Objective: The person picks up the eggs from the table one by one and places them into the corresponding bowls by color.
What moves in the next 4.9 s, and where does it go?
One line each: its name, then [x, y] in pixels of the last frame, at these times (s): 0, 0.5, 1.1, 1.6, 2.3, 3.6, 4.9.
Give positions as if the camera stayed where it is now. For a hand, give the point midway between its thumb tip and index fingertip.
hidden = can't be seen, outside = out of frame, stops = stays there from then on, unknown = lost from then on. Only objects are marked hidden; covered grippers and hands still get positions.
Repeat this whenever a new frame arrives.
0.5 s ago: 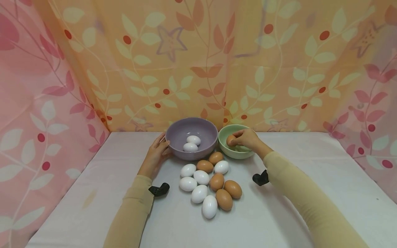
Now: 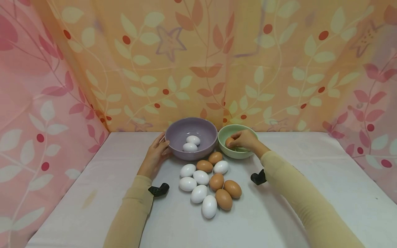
brown egg: [233, 189] [233, 189] [233, 189] [233, 189] [233, 189] [233, 189] [235, 179]
right hand: [229, 142] [229, 142] [231, 136] [237, 148] [239, 164] [232, 184] [234, 177]

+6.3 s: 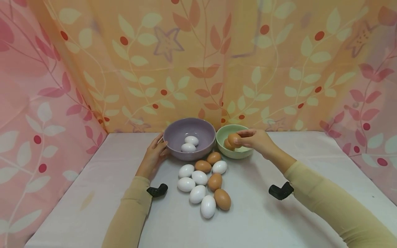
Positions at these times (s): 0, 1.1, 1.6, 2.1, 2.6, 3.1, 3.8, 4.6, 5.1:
brown egg: [234, 140] [236, 132] [236, 132] [235, 134] [233, 136] [233, 138] stops
right hand: [235, 136] [237, 129] [236, 129] [235, 132] [233, 135] [232, 136] [232, 136] [233, 140] [231, 155]

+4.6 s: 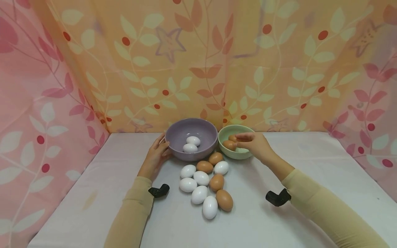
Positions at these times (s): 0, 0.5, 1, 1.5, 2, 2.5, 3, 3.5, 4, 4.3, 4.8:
brown egg: [225, 200] [225, 200] [225, 200] [225, 200] [225, 200] [224, 200] [224, 200] [224, 201] [227, 188] [229, 175] [232, 160]
right hand: [235, 140] [233, 156] [230, 172] [226, 184] [225, 191] [224, 195] [222, 197] [222, 198] [226, 184] [230, 171] [232, 155]

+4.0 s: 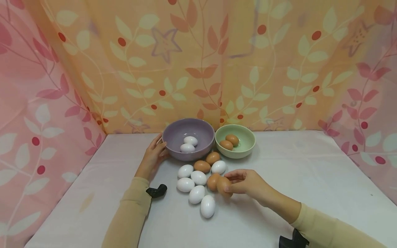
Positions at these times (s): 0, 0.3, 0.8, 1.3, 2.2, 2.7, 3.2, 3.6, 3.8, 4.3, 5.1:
brown egg: [225, 187] [226, 174] [229, 159] [230, 145] [230, 135] [228, 135] [226, 135] [226, 136] [225, 136] [225, 137] [224, 141]
right hand: [223, 183] [226, 170] [229, 155] [230, 142] [230, 131] [228, 130] [226, 131] [226, 131] [226, 132] [225, 135] [224, 139]

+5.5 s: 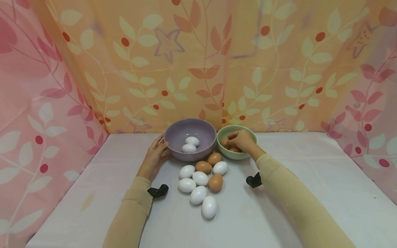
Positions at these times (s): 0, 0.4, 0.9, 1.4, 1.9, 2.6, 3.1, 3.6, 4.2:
brown egg: [216, 183] [216, 183] [216, 183] [216, 183] [216, 183] [215, 182] [215, 183] [215, 183] [224, 163]
right hand: [226, 141] [227, 141] [227, 157] [225, 169] [223, 178] [218, 183] [215, 183] [214, 183] [224, 161]

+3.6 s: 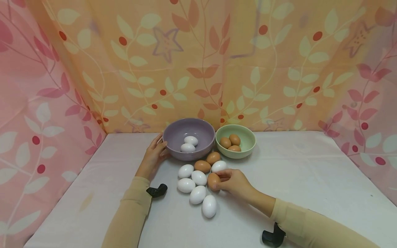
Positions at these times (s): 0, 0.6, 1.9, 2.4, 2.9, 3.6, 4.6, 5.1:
brown egg: [214, 182] [222, 162] [233, 140] stops
right hand: [213, 182] [223, 161] [234, 138] [234, 137] [234, 138] [235, 137] [227, 143] [225, 157]

